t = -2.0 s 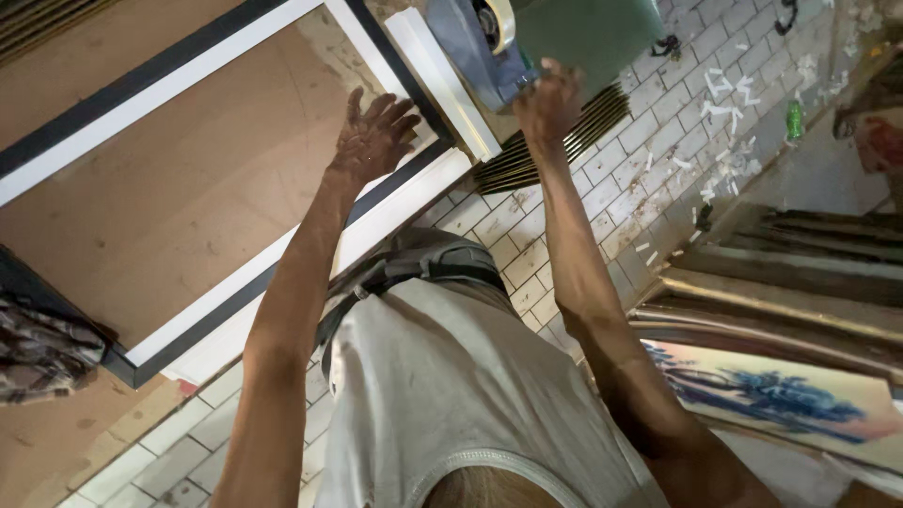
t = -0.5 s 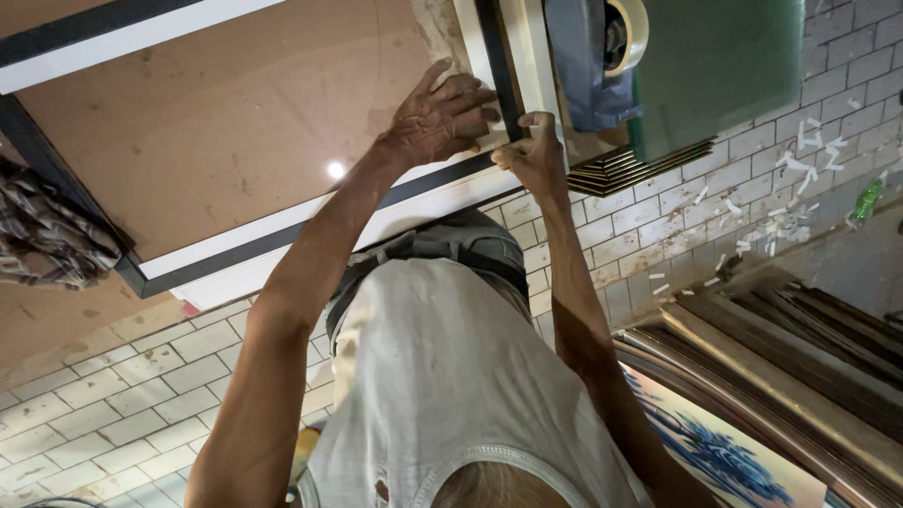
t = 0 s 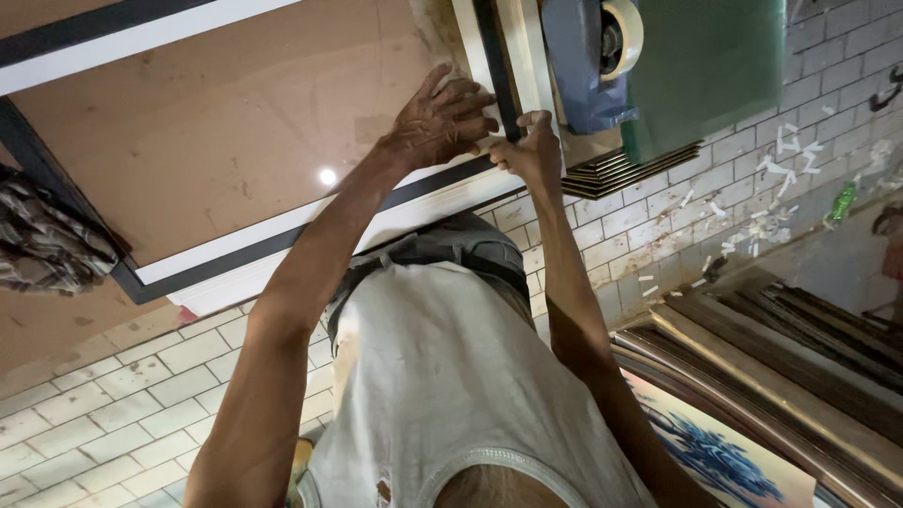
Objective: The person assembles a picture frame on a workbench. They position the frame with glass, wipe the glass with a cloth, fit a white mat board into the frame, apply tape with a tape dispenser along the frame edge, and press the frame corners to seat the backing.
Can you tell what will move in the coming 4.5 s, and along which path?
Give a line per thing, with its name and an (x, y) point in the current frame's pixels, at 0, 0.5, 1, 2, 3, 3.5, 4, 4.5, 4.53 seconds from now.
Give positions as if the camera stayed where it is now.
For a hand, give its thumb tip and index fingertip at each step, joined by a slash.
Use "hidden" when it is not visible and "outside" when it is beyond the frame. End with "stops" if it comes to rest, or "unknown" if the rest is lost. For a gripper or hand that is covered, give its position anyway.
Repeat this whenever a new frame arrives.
left hand: (477, 155)/(489, 131) (484, 156)/(491, 134) (487, 148)/(493, 131) (489, 148)/(488, 120) (505, 159)/(493, 108) (423, 191)/(420, 183) (462, 194)/(459, 185) (493, 191)/(493, 172) (497, 187)/(497, 167)
right hand: (493, 144)/(521, 121) (499, 147)/(529, 128) (514, 161)/(534, 151) (506, 188)/(526, 178) (647, 114)/(646, 103) (547, 180)/(564, 167) (549, 180)/(560, 169) (562, 173)/(569, 163) (564, 173)/(567, 163)

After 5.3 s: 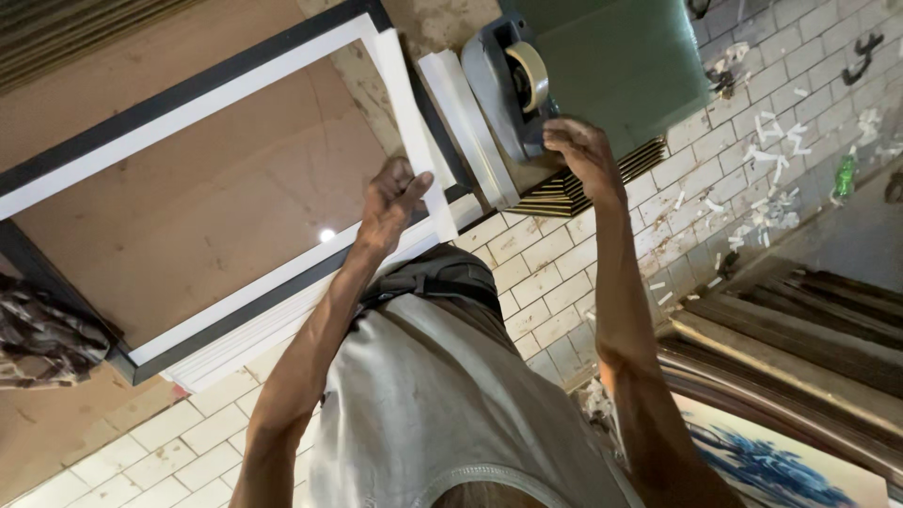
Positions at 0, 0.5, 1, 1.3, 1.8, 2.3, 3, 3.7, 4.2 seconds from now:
white mat board strip: (416, 137) (340, 166) (349, 170) (328, 159) (179, 221) (125, 252) (73, 257) (96, 218) (96, 218)
left hand: (428, 174)/(424, 180) (370, 205)/(359, 222) (373, 208)/(362, 210) (356, 199)/(351, 213) (213, 261)/(172, 250) (145, 272)/(113, 261) (99, 236)/(47, 225) (114, 209)/(126, 210) (79, 209)/(88, 201)
right hand: (554, 137)/(553, 128) (561, 142)/(558, 138) (558, 162)/(565, 156) (531, 186)/(538, 168) (260, 190)/(219, 102) (146, 236)/(31, 215) (138, 218)/(68, 180) (122, 173)/(95, 158) (122, 195)/(73, 187)

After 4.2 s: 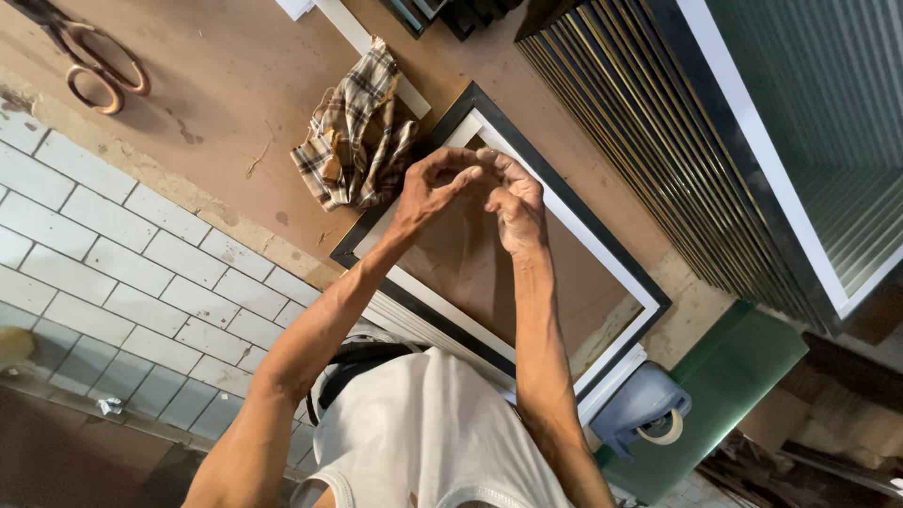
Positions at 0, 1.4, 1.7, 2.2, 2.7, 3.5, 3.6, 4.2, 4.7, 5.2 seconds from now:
white mat board strip: (388, 223) (416, 190) (417, 189) (412, 192) (407, 214) stops
plaid cloth: (354, 133) (354, 133) (354, 133) (354, 133) (354, 133) (354, 133) (354, 133) (397, 141) (367, 143) (365, 171)
left hand: (470, 171)/(470, 163) (451, 178)/(467, 147) (461, 171)/(472, 139) (465, 179)/(469, 146) (467, 168)/(474, 129) (477, 163)/(483, 134) (481, 162)/(482, 128) (478, 155)/(476, 119) (479, 160)/(472, 128) (475, 156)/(476, 118)
right hand: (491, 199)/(482, 156) (502, 150)/(501, 147) (501, 158)/(502, 140) (503, 149)/(493, 122) (507, 143)/(495, 119) (501, 146)/(496, 117) (506, 146)/(508, 111) (512, 173)/(521, 140) (512, 151)/(486, 104) (543, 230)/(543, 199)

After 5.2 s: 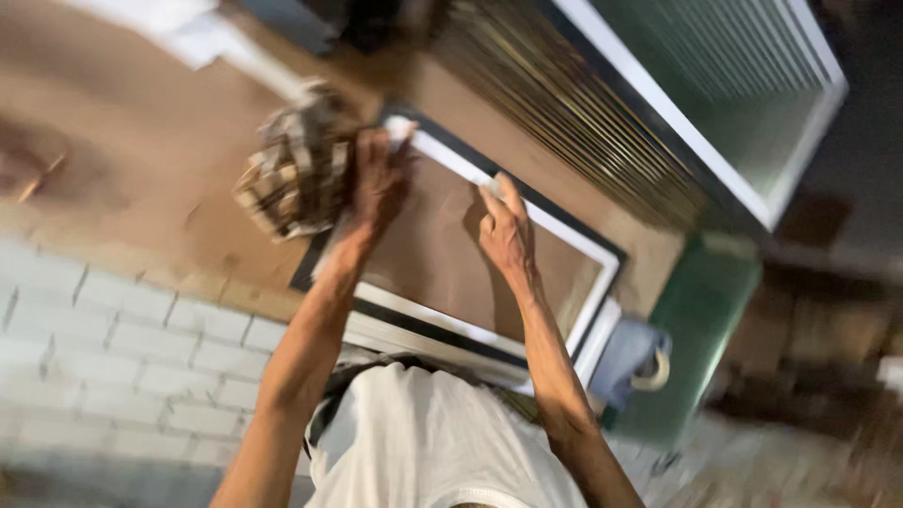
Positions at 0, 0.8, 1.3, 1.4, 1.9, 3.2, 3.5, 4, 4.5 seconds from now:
left hand: (410, 160)/(402, 124) (297, 251)/(296, 225) (255, 259)/(276, 219) (253, 257)/(274, 218) (238, 240)/(255, 204) (319, 283)/(357, 266) (314, 250)/(370, 250) (344, 249)/(330, 249) (342, 253)/(325, 250)
right hand: (491, 215)/(483, 186) (602, 419)/(602, 410) (595, 414)/(595, 410) (589, 418)/(594, 411) (575, 418)/(581, 417) (335, 324)/(371, 313) (335, 330)/(371, 322) (325, 330)/(362, 323) (323, 327)/(357, 320)

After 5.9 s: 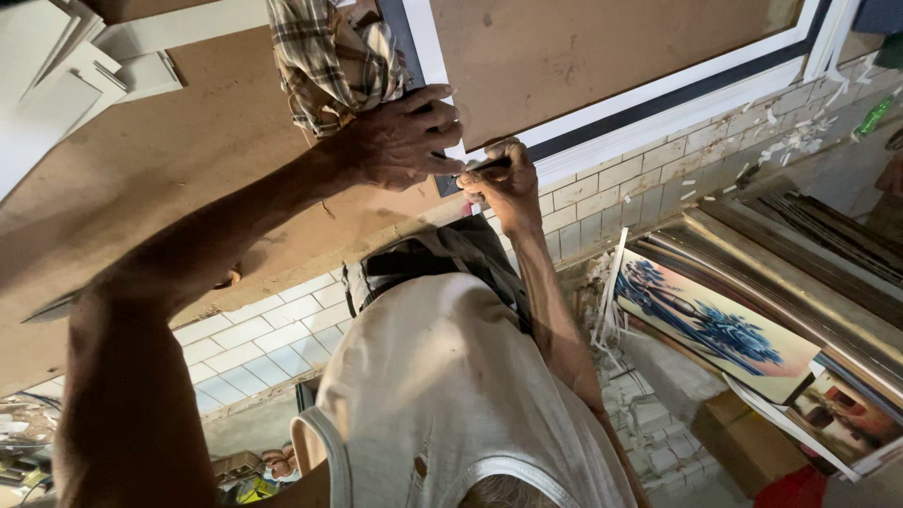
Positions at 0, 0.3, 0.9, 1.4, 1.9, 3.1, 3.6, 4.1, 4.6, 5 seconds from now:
black picture frame with glass and white mat: (607, 40) (607, 40) (607, 40) (607, 40) (607, 40) outside outside outside outside hidden
white mat board strip: (430, 59) (430, 59) (430, 59) (430, 59) (430, 59) (430, 59) (430, 59) (412, 36) outside hidden
plaid cloth: (336, 65) (336, 65) (336, 65) (336, 65) (336, 65) (269, 91) (209, 109) (295, 64) stops
left hand: (425, 172)/(457, 163) (399, 159)/(452, 152) (456, 163)/(450, 157) (440, 157)/(447, 151) (435, 145)/(426, 123) (292, 73)/(279, 55) (235, 65)/(209, 41) (363, 52)/(344, 63) outside unknown
right hand: (465, 174)/(491, 156) (472, 192)/(493, 167) (527, 244)/(534, 229) (519, 231)/(526, 217) (522, 216)/(526, 200) outside outside outside outside outside

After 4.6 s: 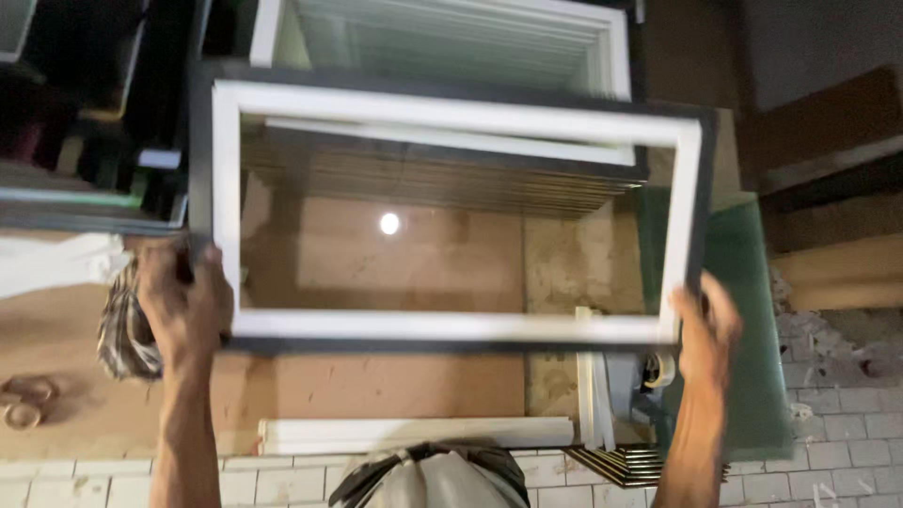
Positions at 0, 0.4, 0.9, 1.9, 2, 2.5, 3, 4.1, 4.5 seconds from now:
black picture frame with glass and white mat: (451, 212) (448, 49) (446, 57) (422, 142) (422, 142) hidden hidden hidden hidden
white mat board strip: (227, 205) (264, 22) (267, 46) hidden hidden hidden hidden hidden hidden
left hand: (206, 256)/(194, 249) (233, 56)/(234, 58) (223, 89)/(220, 64) (270, 235)/(255, 215) (322, 296)/(317, 280) (320, 328)/(320, 314) (470, 461)/(474, 446) outside outside
right hand: (676, 295)/(687, 274) (638, 133)/(640, 123) (648, 158)/(654, 138) (683, 278)/(690, 268) (670, 344)/(681, 332) outside outside outside outside

